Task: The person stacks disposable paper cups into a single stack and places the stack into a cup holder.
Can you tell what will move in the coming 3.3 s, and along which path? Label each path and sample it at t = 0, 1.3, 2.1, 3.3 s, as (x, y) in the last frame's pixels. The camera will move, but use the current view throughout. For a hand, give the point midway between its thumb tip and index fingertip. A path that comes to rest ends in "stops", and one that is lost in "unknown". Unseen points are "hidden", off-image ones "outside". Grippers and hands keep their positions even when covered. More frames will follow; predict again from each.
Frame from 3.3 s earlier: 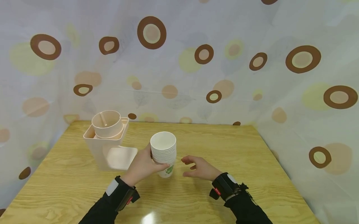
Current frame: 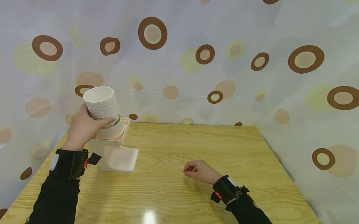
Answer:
stack of white paper cups: (104, 108) (105, 116) (107, 117) (109, 118)

